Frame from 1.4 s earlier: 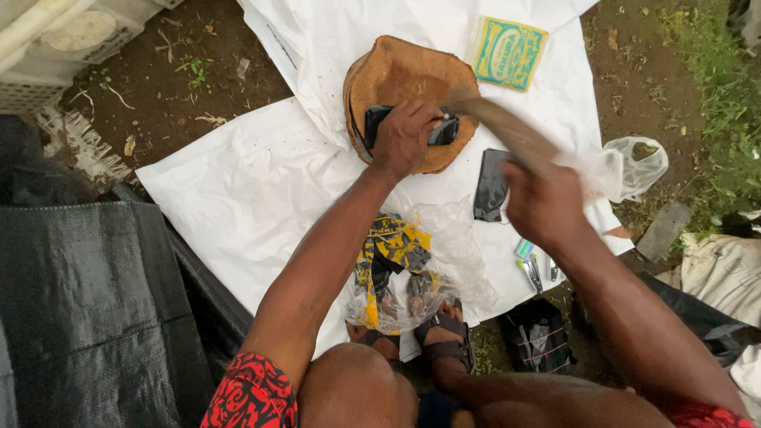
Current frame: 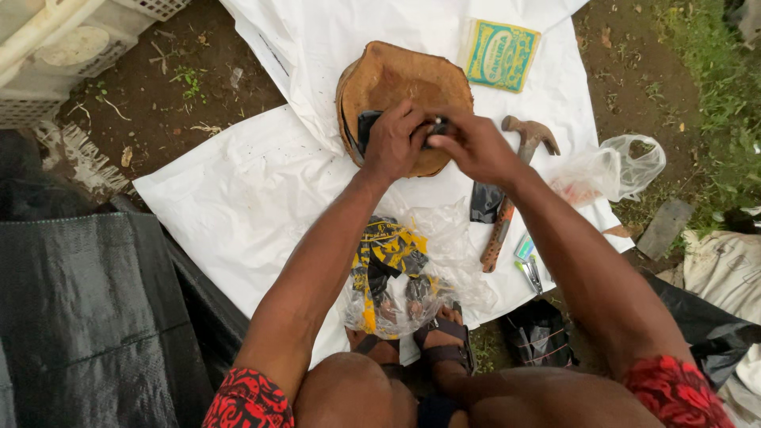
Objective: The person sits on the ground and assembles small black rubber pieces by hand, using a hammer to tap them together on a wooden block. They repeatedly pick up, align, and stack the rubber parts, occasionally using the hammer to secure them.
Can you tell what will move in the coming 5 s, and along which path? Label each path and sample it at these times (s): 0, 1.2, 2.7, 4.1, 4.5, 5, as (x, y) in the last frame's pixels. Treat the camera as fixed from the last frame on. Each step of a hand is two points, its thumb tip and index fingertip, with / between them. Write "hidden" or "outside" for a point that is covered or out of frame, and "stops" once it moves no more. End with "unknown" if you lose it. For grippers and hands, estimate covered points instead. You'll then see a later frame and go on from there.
claw hammer: (515, 184) (515, 184) (515, 184) (495, 167) (498, 163) (532, 154)
left hand: (428, 127)/(427, 121) (433, 123)/(436, 103) (438, 133)/(437, 124) (425, 140)/(443, 129) (425, 139)/(437, 130) (429, 138)/(432, 129)
right hand: (439, 139)/(445, 120) (530, 49)/(523, 61) (433, 122)/(436, 113) (477, 179)/(498, 175) (483, 178)/(485, 167) (518, 160)/(522, 163)

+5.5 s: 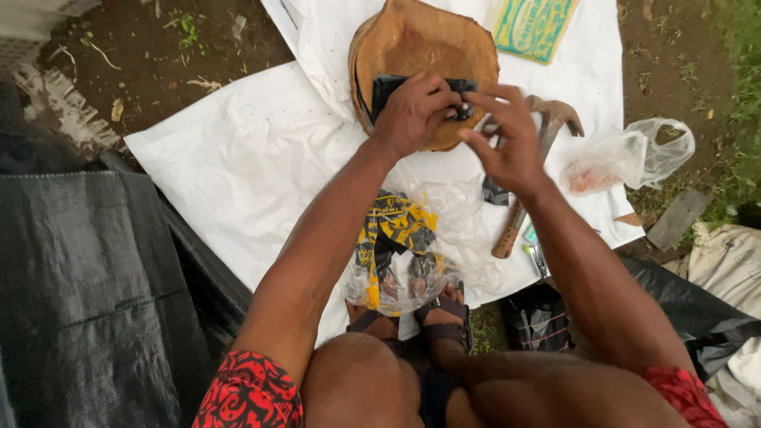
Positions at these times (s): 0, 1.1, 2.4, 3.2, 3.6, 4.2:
left hand: (451, 111)/(456, 102) (428, 89)/(440, 57) (375, 237)/(395, 202) (374, 249)/(382, 224) (378, 261)/(394, 211) (376, 268)/(361, 249)
right hand: (468, 138)/(477, 111) (537, 97)/(538, 77) (426, 240)/(422, 220) (418, 241)/(420, 220) (424, 244)/(431, 216) (411, 252)/(415, 229)

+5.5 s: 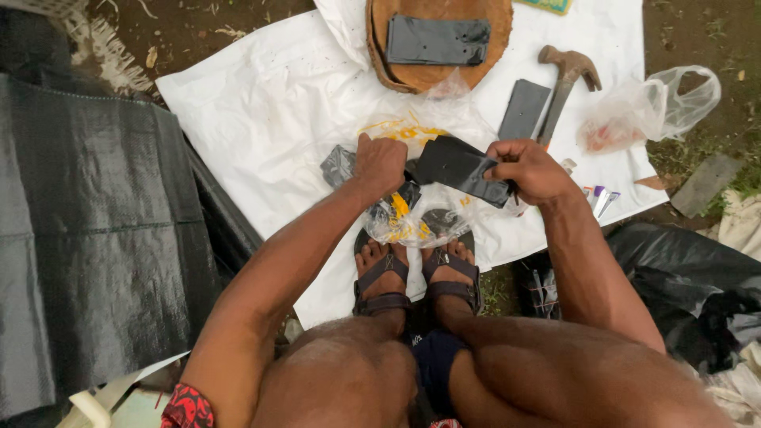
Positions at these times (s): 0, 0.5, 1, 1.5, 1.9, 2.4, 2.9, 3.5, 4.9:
stack of black rectangular pieces: (465, 170) (456, 152) (445, 157) (414, 99) (411, 62) (402, 50) (405, 45) (404, 45) (373, 40)
stack of black rectangular pieces: hidden hidden hidden hidden hidden hidden hidden (459, 34) outside
metal nail: (516, 197) (493, 204) (479, 214) (505, 164) (494, 144) (480, 117) hidden hidden hidden
left hand: (396, 166)/(397, 163) (444, 167)/(443, 163) (449, 134)/(478, 134) (401, 62)/(441, 56) (399, 86)/(448, 23) (406, 71)/(424, 24) (414, 60)/(420, 25) (410, 43)/(418, 18) (365, 26)/(384, 4)
right hand: (487, 176)/(490, 172) (473, 167)/(477, 164) (462, 177)/(459, 175) (480, 114)/(475, 113) (461, 81)/(459, 81) (457, 64)/(457, 67) (473, 40)/(465, 41) (471, 45)/(469, 49) outside

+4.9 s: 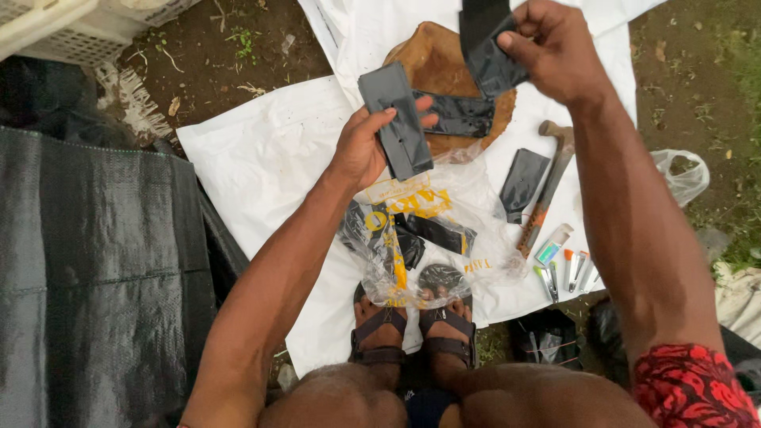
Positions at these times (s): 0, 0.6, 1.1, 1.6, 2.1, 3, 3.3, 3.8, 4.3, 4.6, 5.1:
stack of black rectangular pieces: (452, 115) (452, 115) (452, 115) (452, 115) (452, 115) (452, 115) (452, 115) (452, 115) (451, 116) (449, 116) (394, 117)
stack of black rectangular pieces: (396, 121) (393, 78) (426, 76) (435, 98) (443, 103) (416, 130) (421, 129) (371, 128) (354, 135) (337, 133) (284, 120)
stack of black rectangular pieces: (491, 42) (474, 60) stops
metal nail: hidden hidden (496, 150) (492, 175) (487, 199) (499, 199) (503, 199) hidden hidden hidden hidden
left hand: (390, 111)/(409, 91) (373, 93)/(406, 48) (423, 111)/(436, 52) (422, 107)/(448, 64) (433, 101)/(463, 63) (375, 91)/(446, 78) (391, 99)/(452, 79) (389, 114)/(392, 88) (369, 121)/(372, 99) (336, 111)/(350, 90) (251, 96)/(282, 70)
right hand: (504, 42)/(506, 39) (458, 73)/(462, 68) (468, 98)/(465, 100) (473, 136)/(467, 127) (484, 141)/(472, 143) (466, 197)/(467, 159) (479, 155)/(482, 141) (488, 124)/(490, 90) (474, 135)/(478, 95) (474, 137)/(480, 103) (423, 127)/(429, 105)

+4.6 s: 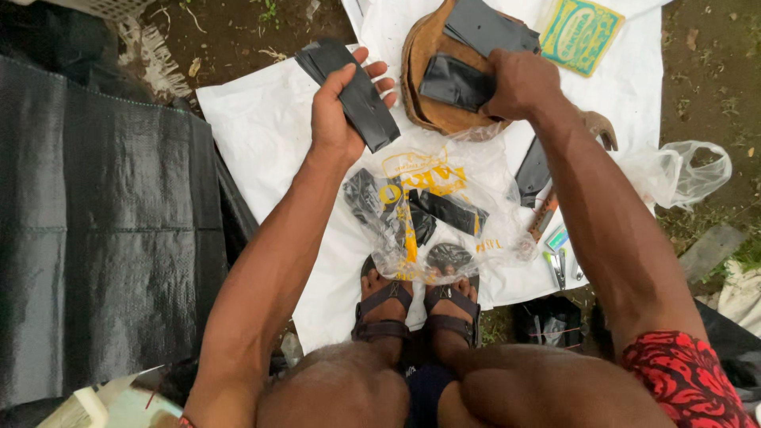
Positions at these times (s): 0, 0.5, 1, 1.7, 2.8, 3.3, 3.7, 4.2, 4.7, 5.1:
stack of black rectangular pieces: (464, 84) (411, 75) (344, 83) (406, 84) (427, 77) (445, 72) (446, 74) (431, 71) (468, 45) (491, 36)
stack of black rectangular pieces: (348, 95) (300, 69) (324, 93) (354, 121) stops
stack of black rectangular pieces: hidden hidden hidden hidden hidden (377, 93) (343, 117) (341, 123) stops
left hand: (349, 70)/(364, 52) (264, 43)/(297, 19) (307, 41)/(349, 18) (391, 47)/(412, 43) (426, 84)/(437, 52) (373, 87)/(394, 80) (376, 111)/(324, 66) (415, 70)/(399, 49) (448, 48)/(425, 19) (478, 50)/outside
right hand: (486, 111)/(494, 77) (436, 95)/(444, 72) (404, 100)/(402, 80) (434, 128)/(431, 109) (431, 114)/(438, 108) (461, 91)/(457, 88) (466, 78)/(462, 76) (462, 110)/(459, 76) (507, 74)/(506, 81) (493, 122)/(564, 6)

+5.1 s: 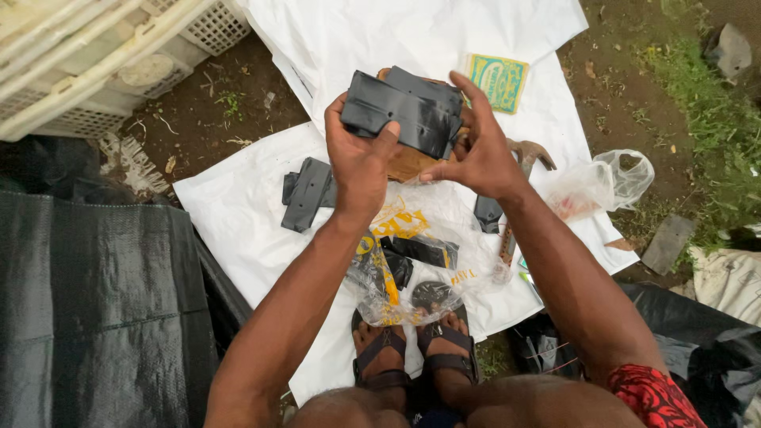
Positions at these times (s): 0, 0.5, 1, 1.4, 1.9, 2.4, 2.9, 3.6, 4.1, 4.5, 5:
stack of black rectangular pieces: (401, 117) (430, 125) (449, 136) (446, 200) (455, 194) (454, 192) (464, 173) (426, 185) (409, 153) stops
metal nail: (458, 185) (468, 197) (479, 210) hidden hidden hidden hidden hidden hidden (472, 191) hidden
left hand: (395, 127)/(362, 94) (414, 141)/(377, 95) (429, 147)/(402, 98) (351, 114)/(423, 139) (459, 162)/(488, 181) (465, 169)/(487, 179) (475, 184)/(483, 174) (431, 180)/(433, 177) (388, 153)/(380, 147) (389, 157)/(386, 145) (390, 157)/(381, 136)
right hand: (425, 178)/(455, 83) (450, 173)/(479, 96) (484, 151)/(487, 153) (481, 187)/(473, 188) (491, 147)/(477, 138) (496, 154)/(484, 129) (492, 160)/(491, 121) (458, 170)/(458, 168) (445, 157)/(442, 151) (447, 153)/(441, 151) (449, 160)/(446, 147)

